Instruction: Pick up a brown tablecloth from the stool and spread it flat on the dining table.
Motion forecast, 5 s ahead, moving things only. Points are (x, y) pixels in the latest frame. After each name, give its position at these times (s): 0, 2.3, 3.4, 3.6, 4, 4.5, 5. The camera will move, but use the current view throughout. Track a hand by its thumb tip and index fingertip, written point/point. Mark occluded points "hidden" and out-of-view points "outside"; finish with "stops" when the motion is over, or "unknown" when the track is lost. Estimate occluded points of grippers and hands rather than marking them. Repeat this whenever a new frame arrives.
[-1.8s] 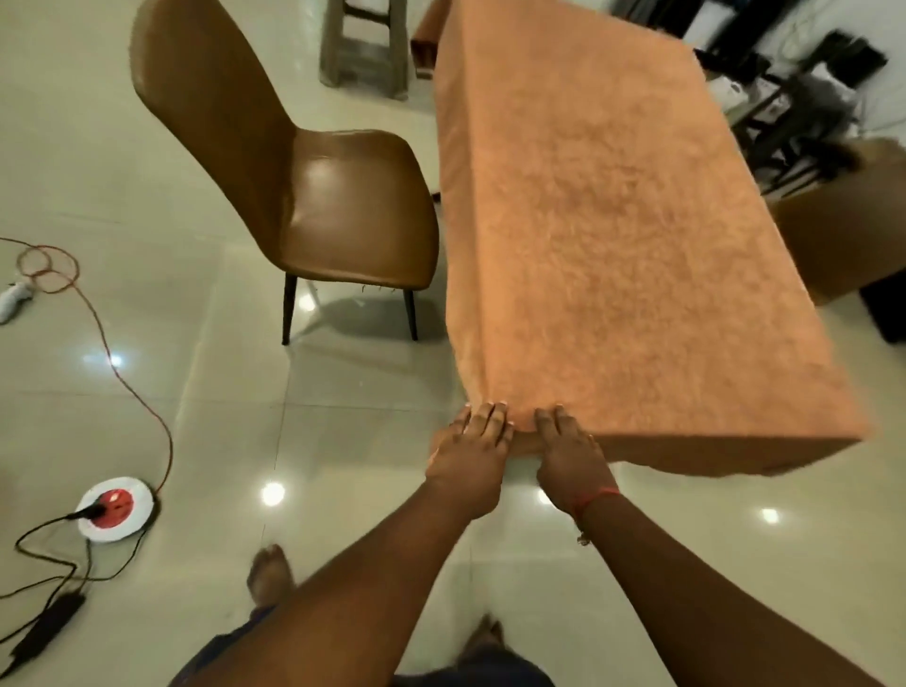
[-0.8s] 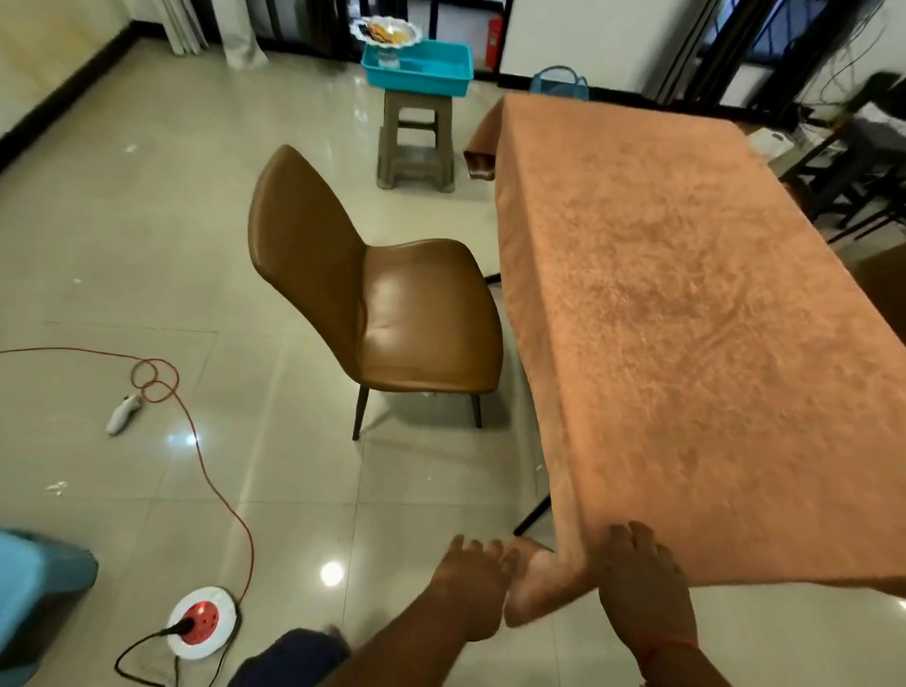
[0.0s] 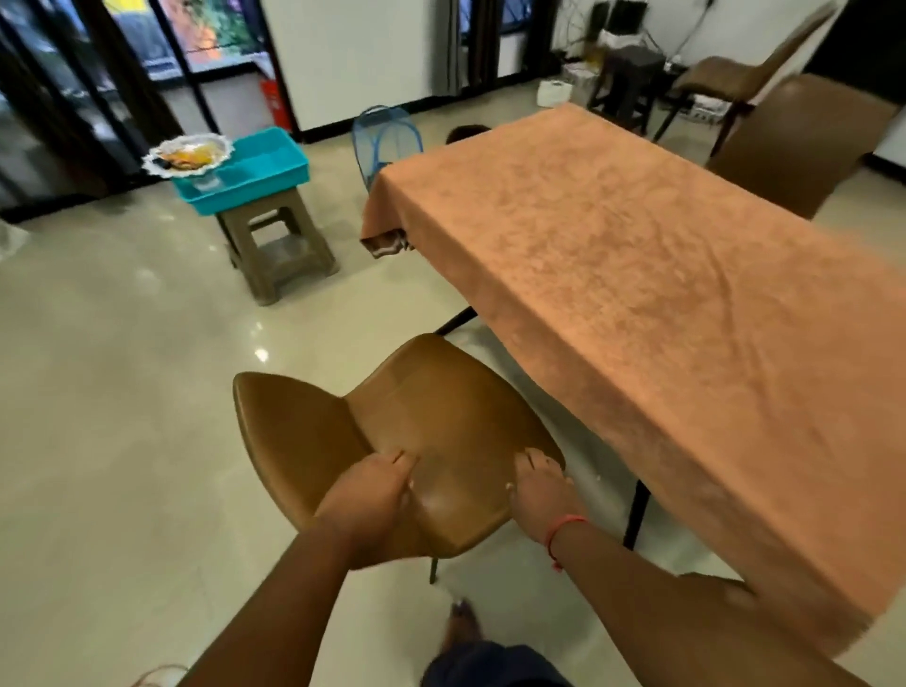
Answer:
brown tablecloth: (651, 276) (654, 297) (645, 283) (646, 284) (648, 286) (651, 285) (636, 275)
left hand: (410, 479)/(418, 452) (483, 243)/(481, 222) (472, 247)/(471, 228) (473, 247)/(479, 230) (471, 252)/(481, 237) (471, 247)/(475, 231) (436, 272)/(448, 252)
right hand: (512, 483)/(516, 455) (727, 437)/(783, 471) (714, 454)/(760, 473) (694, 436)/(727, 436) (695, 441)/(726, 437) (677, 432)/(712, 432) (590, 403)/(629, 400)

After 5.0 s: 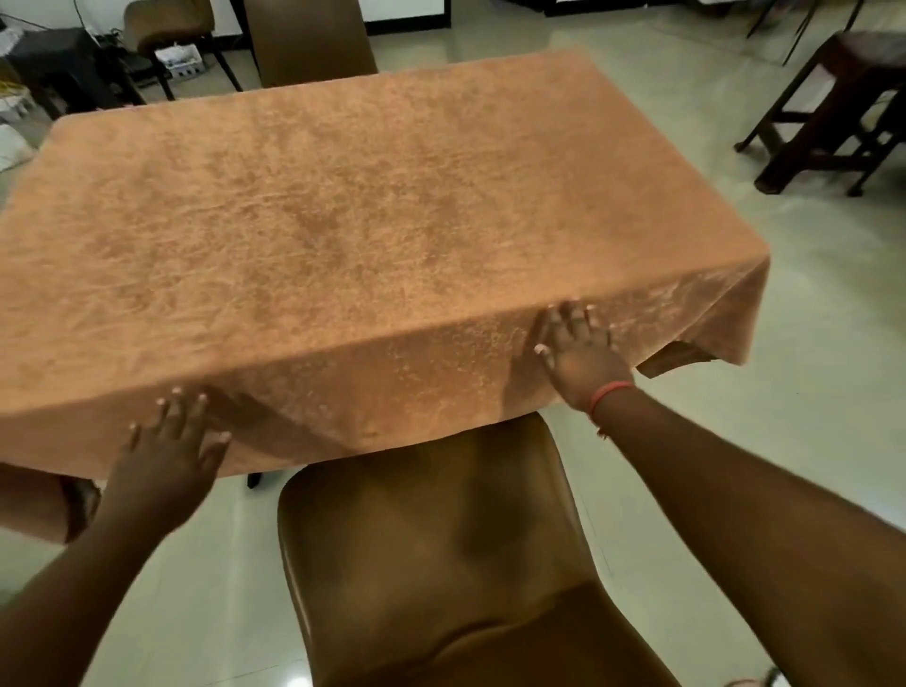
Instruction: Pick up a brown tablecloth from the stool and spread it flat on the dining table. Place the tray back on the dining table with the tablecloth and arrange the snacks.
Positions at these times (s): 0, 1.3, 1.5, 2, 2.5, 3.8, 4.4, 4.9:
brown tablecloth: (361, 220) (361, 220) (361, 220) outside outside (343, 209) stops
left hand: (222, 440)/(197, 402) outside outside outside outside outside outside outside
right hand: (544, 345)/(557, 306) outside outside outside outside outside outside outside

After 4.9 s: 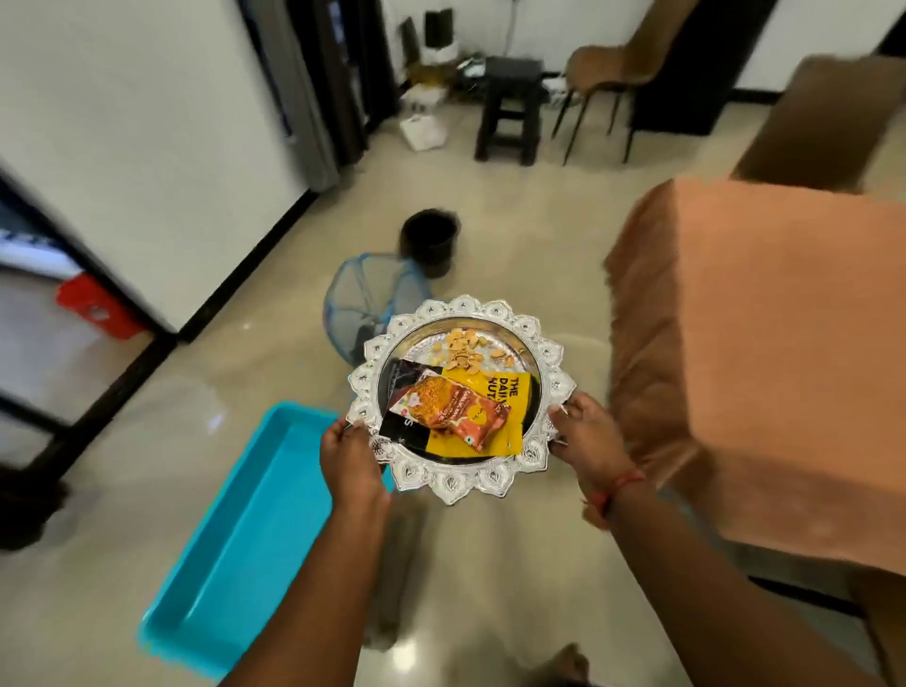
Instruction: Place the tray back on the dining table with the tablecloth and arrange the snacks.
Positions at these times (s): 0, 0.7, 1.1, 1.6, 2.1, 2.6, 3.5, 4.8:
silver pedestal tray: (460, 397) (883, 321) outside outside outside stops
yellow and black almond packet: (473, 414) (873, 342) outside outside outside outside outside (778, 305)
small orange snack packet: (450, 408) (864, 321) outside outside outside outside outside (883, 303)
bunch of nut shells: (464, 350) outside outside outside outside outside stops
left hand: (365, 426)/(361, 415) (772, 289)/(768, 275) (882, 290)/(885, 268) outside outside outside outside (767, 254)/(753, 249)
right hand: (546, 409)/(541, 396) outside outside outside outside outside outside (858, 334)/(873, 312)

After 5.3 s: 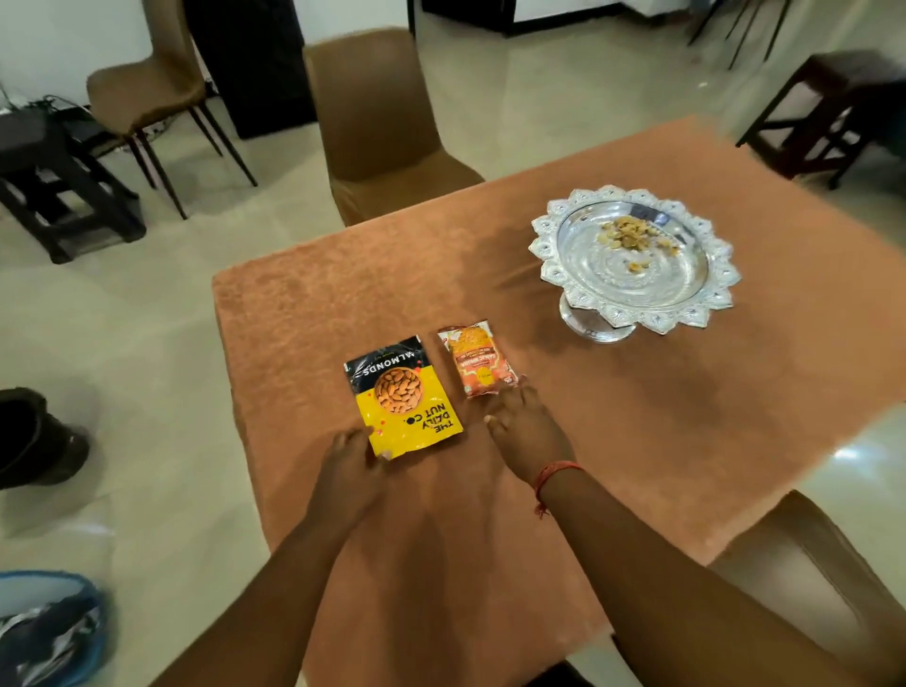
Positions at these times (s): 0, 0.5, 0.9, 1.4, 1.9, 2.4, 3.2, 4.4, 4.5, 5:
bunch of nut shells: (631, 237) (631, 237) (615, 229) (626, 233) (599, 270) (574, 296) (573, 287) (559, 305) (557, 306) (557, 322)
left hand: (386, 456)/(379, 435) (506, 323)/(505, 308) (569, 272)/(578, 279) (582, 257)/(601, 273) (573, 255)/(616, 247) (562, 280)/(589, 273) (556, 272)/(583, 266) (541, 287)/(567, 284) (542, 287)/(569, 286) (540, 304)/(570, 303)
right hand: (489, 418)/(499, 381) (637, 252)/(639, 233) (624, 250)/(614, 232) (631, 245)/(621, 245) (630, 227)/(617, 221) (625, 275)/(603, 263) (601, 241)/(587, 236) (590, 248)/(575, 244) (604, 222)/(593, 218) (592, 286)/(591, 291)

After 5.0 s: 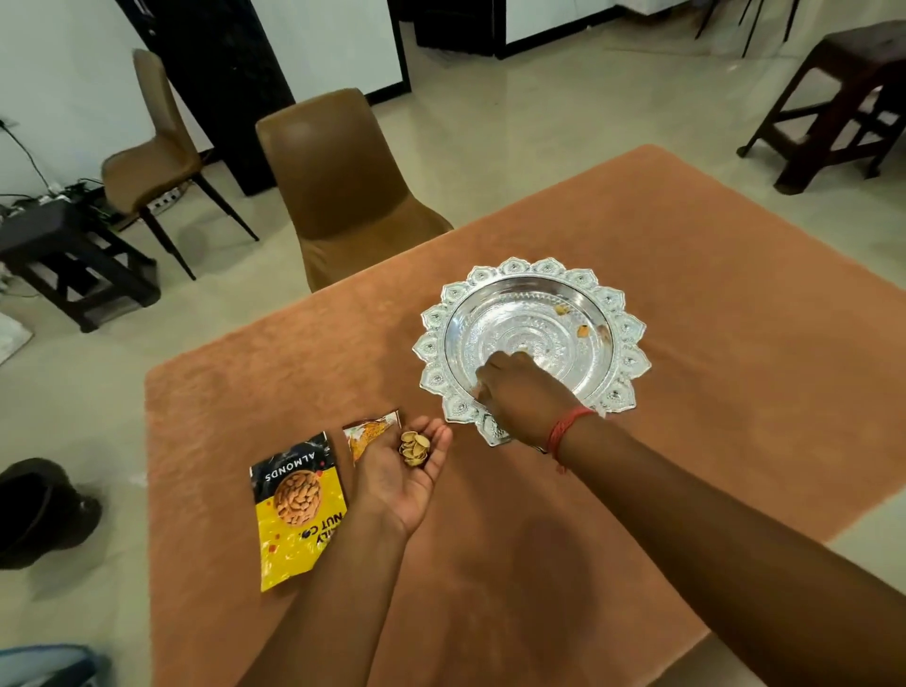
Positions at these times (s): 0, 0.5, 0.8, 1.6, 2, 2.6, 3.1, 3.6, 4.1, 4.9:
bunch of nut shells: (413, 448) (439, 446) (439, 443) (424, 456) (437, 459) (436, 482) (431, 475) (438, 468) (418, 477) (441, 477)
left hand: (404, 421)/(433, 422) (429, 418)/(455, 423) (424, 414)/(457, 418) (420, 426)/(439, 428) (429, 431)/(451, 434) (431, 447)/(450, 454) (425, 441)/(446, 447) (430, 432)/(455, 436) (416, 440)/(431, 445) (438, 439)/(459, 448)
right hand: (477, 387)/(485, 388) (491, 406)/(486, 400) (465, 398)/(461, 389) (482, 412)/(486, 415) (498, 404)/(483, 402) (467, 416)/(474, 411) (470, 403)/(476, 394) (462, 434)/(449, 431) (557, 334)/(547, 321) (501, 414)/(487, 409)

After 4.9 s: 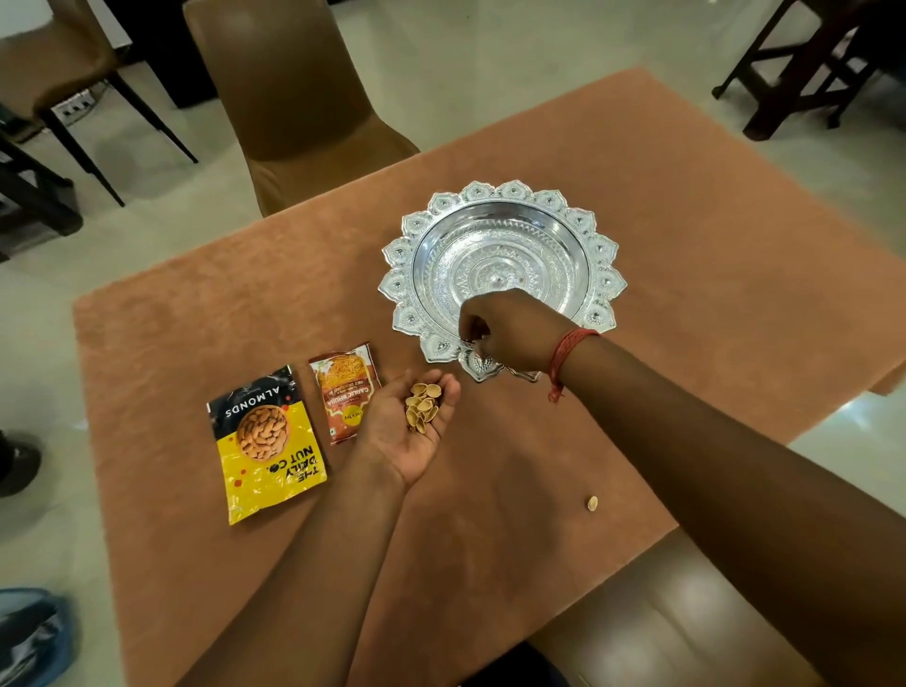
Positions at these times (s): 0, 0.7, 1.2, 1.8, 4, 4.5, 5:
bunch of nut shells: (422, 405) (409, 433) (373, 480) (362, 521) outside outside outside
left hand: (418, 368)/(441, 376) (407, 400)/(422, 406) (374, 445)/(384, 449) (362, 483)/(377, 498) outside outside outside
right hand: (483, 342)/(469, 337) (532, 426)/(517, 416) (582, 527)/(570, 502) (406, 452)/(402, 432) unknown

